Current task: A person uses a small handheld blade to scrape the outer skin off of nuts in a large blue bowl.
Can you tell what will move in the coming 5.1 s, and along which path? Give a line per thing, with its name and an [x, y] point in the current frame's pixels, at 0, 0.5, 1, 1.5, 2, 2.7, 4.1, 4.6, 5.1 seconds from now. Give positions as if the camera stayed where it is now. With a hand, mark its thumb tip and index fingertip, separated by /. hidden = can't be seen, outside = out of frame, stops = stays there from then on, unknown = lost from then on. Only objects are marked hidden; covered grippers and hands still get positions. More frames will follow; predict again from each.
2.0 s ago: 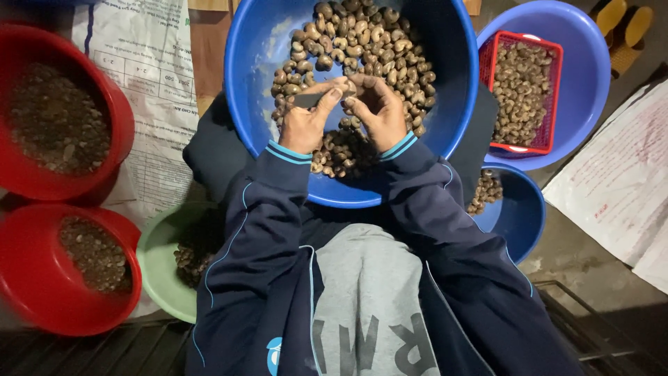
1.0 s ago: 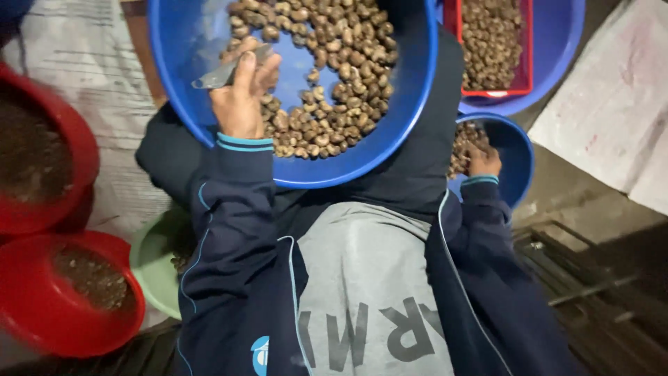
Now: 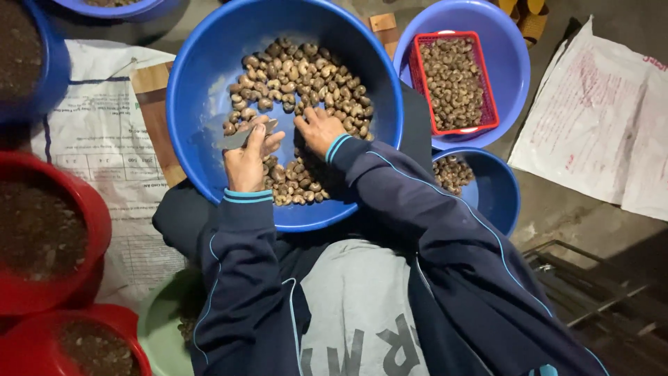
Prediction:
small flat metal blade: [239, 138] [245, 142] [254, 141] [253, 146] [250, 147] [251, 145] [218, 142] [204, 151] [215, 147]
left hand: [261, 128]/[265, 120] [270, 128]/[274, 121] [272, 129]/[276, 119] [270, 128]/[276, 117] [271, 131]/[277, 121] [273, 132]/[279, 121] [235, 128]/[238, 117] [218, 130]/[218, 118] [227, 126]/[229, 117]
right hand: [305, 128]/[302, 122] [289, 129]/[284, 117] [294, 126]/[288, 112] [290, 132]/[287, 114] [291, 135]/[285, 116] [290, 130]/[283, 122] [461, 158]/[465, 150] [280, 166]/[254, 140] [279, 154]/[271, 146]

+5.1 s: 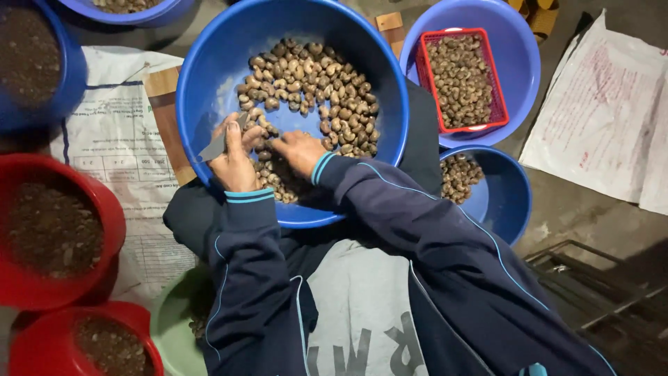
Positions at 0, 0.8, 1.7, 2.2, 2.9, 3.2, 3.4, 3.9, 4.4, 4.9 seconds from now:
small flat metal blade: [219, 145] [245, 145] [246, 146] [244, 146] [252, 145] [247, 145] [242, 144] [247, 144] [249, 145] [239, 142]
brown cashew nut: hidden [281, 130] [283, 129] [284, 130] [283, 127] [281, 124] [282, 122] [284, 121] [288, 129] [375, 103]
left hand: [230, 124]/[233, 116] [264, 128]/[269, 122] [266, 125]/[270, 121] [263, 127]/[270, 121] [271, 126]/[274, 117] [263, 126]/[270, 117] [259, 127]/[265, 117] [264, 127]/[271, 118] [272, 133]/[278, 125] [257, 128]/[260, 120]
right hand: [284, 151]/[276, 144] [285, 130]/[283, 115] [285, 131]/[279, 115] [285, 130]/[279, 116] [289, 125]/[287, 119] [289, 126]/[289, 113] [288, 126]/[289, 114] [295, 115]/[288, 110] [292, 133]/[289, 110] [373, 112]/[374, 92]

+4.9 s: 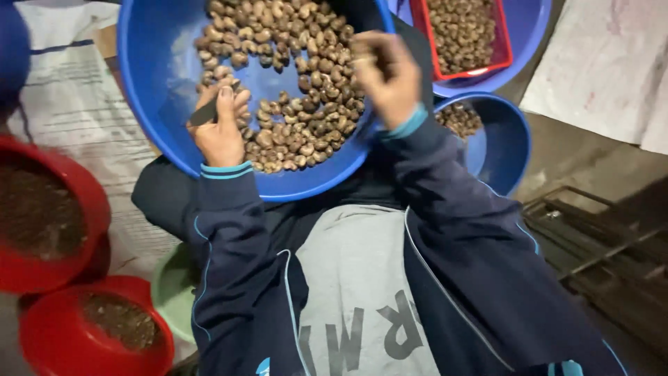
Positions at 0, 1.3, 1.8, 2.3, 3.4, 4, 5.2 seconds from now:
left hand: [226, 93]/[228, 83] [217, 87]/[222, 77] [216, 92]/[224, 81] [228, 87]/[233, 79] [242, 92]/[244, 83] [232, 90]/[239, 81] [235, 93]/[239, 84]
right hand: [359, 66]/[359, 41] [269, 110]/[257, 101] [277, 104]/[270, 97] [250, 89]/[246, 69] [257, 97]/[248, 74] stops

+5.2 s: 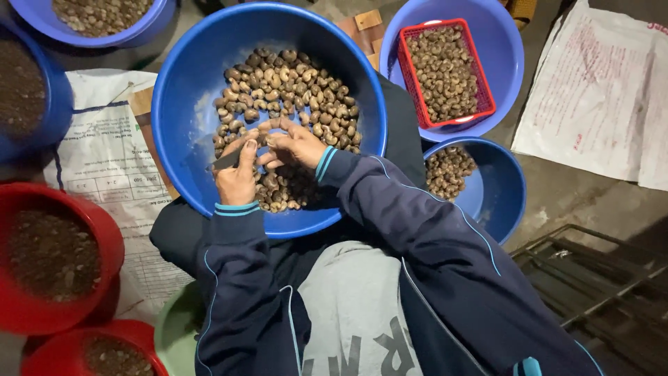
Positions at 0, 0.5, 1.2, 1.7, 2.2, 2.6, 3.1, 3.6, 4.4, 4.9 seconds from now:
small flat metal blade: [230, 160] [227, 159] [228, 161] [228, 160] [226, 159] [229, 161] [228, 160] [226, 160] [214, 161] [207, 163]
left hand: [249, 142]/[252, 133] [248, 141]/[251, 134] [246, 143]/[252, 137] [247, 142]/[253, 137] [245, 143]/[250, 136] [248, 143]/[252, 136] [248, 142]/[253, 134] [247, 140]/[253, 134] [232, 146]/[230, 135] [219, 147]/[222, 135]
right hand: [269, 141]/[262, 126] [267, 141]/[263, 128] [266, 145]/[263, 130] [269, 143]/[263, 130] [270, 139]/[261, 128] [267, 144]/[262, 130] [270, 138]/[259, 131] [267, 137]/[260, 134] [437, 165]/[435, 167] [292, 158]/[286, 142]

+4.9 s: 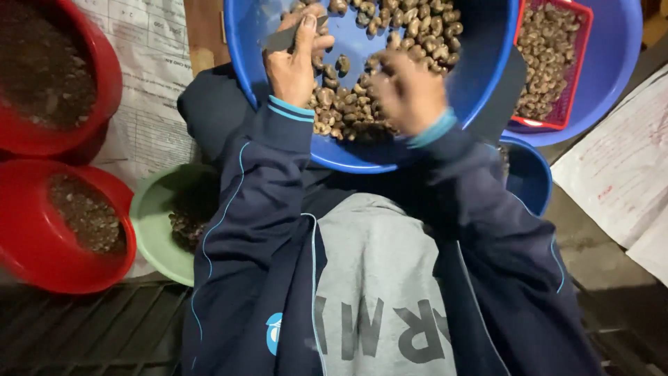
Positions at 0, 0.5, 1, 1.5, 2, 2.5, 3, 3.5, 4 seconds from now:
small flat metal blade: [285, 39] [284, 39] [308, 50] [311, 50] [307, 47] [310, 49] [315, 53] stops
brown cashew nut: hidden hidden [351, 43] [356, 43] [354, 41] [361, 42] [368, 43] [368, 42] [361, 46]
left hand: [309, 26]/[317, 12] [310, 28]/[314, 18] [340, 38]/[347, 32] [343, 38]/[347, 32] [344, 36]/[343, 31] [345, 35]/[353, 27] [349, 42]/[358, 34] [351, 43]/[359, 38] [348, 43]/[352, 38]
right hand: [378, 78]/[380, 55] [336, 92]/[335, 74] [348, 53]/[351, 29] [350, 52]/[355, 23] [350, 57]/[359, 27] [357, 56]/[362, 24] [355, 53]/[364, 19] [360, 56]/[366, 20] [351, 60]/[363, 28]

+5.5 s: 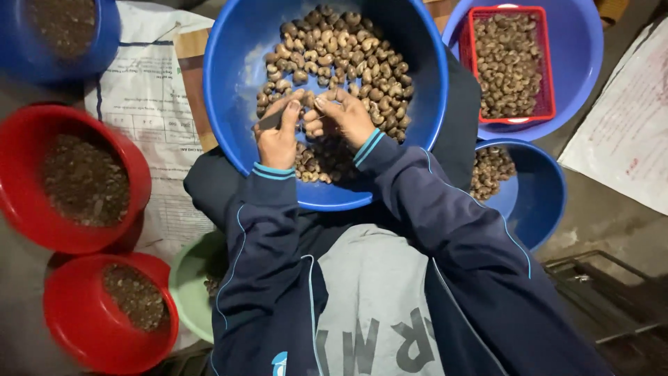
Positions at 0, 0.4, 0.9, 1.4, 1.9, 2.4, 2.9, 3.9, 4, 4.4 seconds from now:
small flat metal blade: [271, 121] [270, 124] [272, 125] [254, 117] [259, 119] [244, 120] [245, 126] [250, 122] stops
brown cashew nut: [312, 100] [312, 101] [315, 100] [405, 86] hidden hidden hidden hidden hidden hidden
left hand: [294, 104]/[299, 92] [294, 105]/[301, 93] [294, 108]/[303, 97] [273, 103]/[277, 94] [278, 105]/[283, 99] [254, 103]/[262, 92] [257, 97]/[262, 92] [265, 103]/[272, 99] stops
right hand: [318, 100]/[318, 99] [319, 97]/[319, 100] [321, 93]/[318, 104] [411, 92]/[418, 91] [485, 167]/[490, 161] [367, 112]/[367, 100] [299, 135]/[291, 129] [316, 123]/[316, 119] [316, 129]/[318, 123] [309, 125]/[315, 122]

